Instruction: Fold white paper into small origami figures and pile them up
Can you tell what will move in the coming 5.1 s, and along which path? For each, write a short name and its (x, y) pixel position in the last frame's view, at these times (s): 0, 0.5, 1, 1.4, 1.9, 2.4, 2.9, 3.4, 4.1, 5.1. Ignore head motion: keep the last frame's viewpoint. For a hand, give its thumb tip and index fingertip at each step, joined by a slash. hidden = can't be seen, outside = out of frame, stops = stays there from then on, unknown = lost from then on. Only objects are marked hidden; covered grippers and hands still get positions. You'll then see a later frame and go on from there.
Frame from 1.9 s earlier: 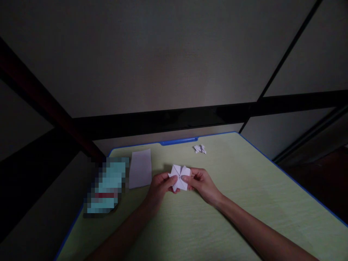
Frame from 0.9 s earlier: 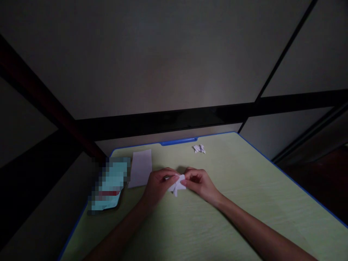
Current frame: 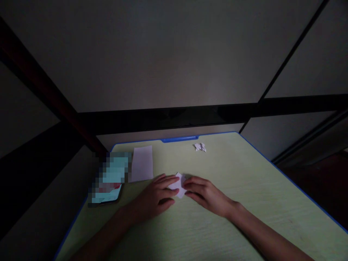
left hand: (173, 202)/(182, 194) (174, 200)/(179, 191) (174, 201)/(179, 192) (175, 196)/(179, 190) (176, 189)/(180, 192) (175, 188)/(178, 192) (176, 187)/(177, 191) (176, 187)/(178, 192) (176, 192)/(183, 192) (173, 198)/(178, 198)
right hand: (187, 195)/(183, 193) (181, 202)/(181, 195) (182, 196)/(180, 197) (182, 191)/(177, 193) (182, 186)/(179, 190) (183, 186)/(186, 191) (183, 188)/(184, 191) (184, 187)/(183, 191) (182, 189)/(184, 191) (178, 189)/(185, 189)

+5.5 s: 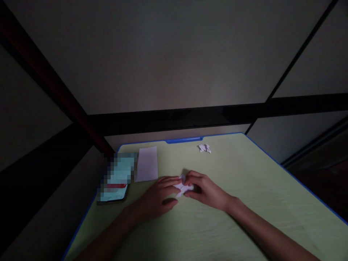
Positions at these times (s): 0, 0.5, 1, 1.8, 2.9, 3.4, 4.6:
left hand: (176, 202)/(183, 193) (176, 203)/(185, 189) (177, 202)/(184, 197) (175, 197)/(180, 200) (173, 183)/(177, 184) (172, 183)/(172, 189) (174, 184)/(174, 191)
right hand: (186, 195)/(183, 189) (186, 193)/(186, 191) (186, 199)/(184, 200) (189, 198)/(183, 195) (182, 194)/(178, 190) stops

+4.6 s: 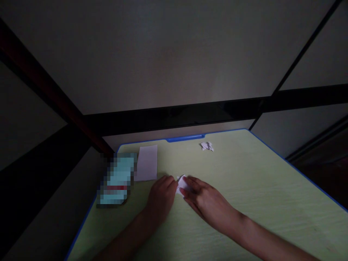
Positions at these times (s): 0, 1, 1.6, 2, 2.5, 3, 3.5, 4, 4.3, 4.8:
left hand: (176, 185)/(176, 192) (180, 189)/(183, 185) (181, 188)/(184, 185) (181, 187)/(185, 181) (179, 192)/(183, 194) (175, 195)/(182, 192) (174, 195)/(182, 192) (173, 196)/(181, 193) (173, 197)/(180, 182) (174, 194)/(181, 184)
right hand: (185, 195)/(180, 190) (186, 195)/(183, 189) (189, 198)/(183, 197) (189, 198)/(182, 196) (189, 199)/(181, 194) stops

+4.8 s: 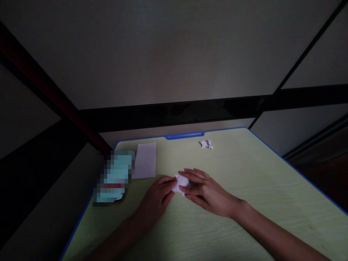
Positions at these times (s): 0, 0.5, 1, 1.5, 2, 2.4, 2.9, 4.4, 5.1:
left hand: (172, 192)/(180, 182) (174, 193)/(181, 185) (173, 195)/(182, 189) (173, 194)/(182, 190) (177, 201)/(186, 182) (178, 197)/(190, 189) (179, 197)/(187, 194) (183, 205)/(188, 190) (184, 206)/(188, 189)
right hand: (188, 198)/(179, 191) (189, 197)/(179, 191) (188, 197)/(180, 192) (189, 199)/(179, 192) (189, 184)/(182, 176) (188, 185)/(182, 177) (189, 185)/(183, 178) (194, 178)/(192, 173) (193, 181)/(191, 181)

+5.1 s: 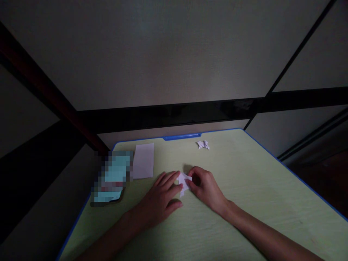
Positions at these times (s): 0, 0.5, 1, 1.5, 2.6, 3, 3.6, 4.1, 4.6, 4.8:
left hand: (181, 205)/(185, 188) (180, 207)/(185, 187) (184, 213)/(184, 190) (184, 213)/(184, 188) (184, 212)/(185, 189) (184, 211)/(184, 188) stops
right hand: (190, 180)/(188, 180) (190, 181)/(186, 181) (189, 181)/(183, 182) (187, 185)/(182, 184) (186, 190)/(181, 183) (185, 190)/(182, 185) (192, 184)/(188, 184) (189, 190)/(188, 191) stops

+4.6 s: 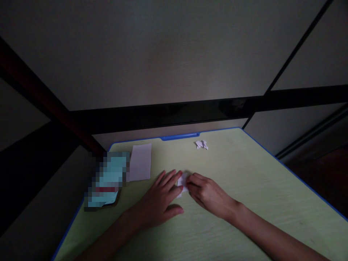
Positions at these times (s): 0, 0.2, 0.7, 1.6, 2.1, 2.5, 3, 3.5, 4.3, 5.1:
right hand: (187, 191)/(189, 193) (188, 191)/(188, 192) (193, 193)/(188, 192) (189, 199)/(186, 186) (191, 207)/(185, 184) (195, 206)/(189, 190) (195, 207)/(187, 188) (190, 203)/(183, 182) (184, 196)/(179, 173) (188, 194)/(183, 186)

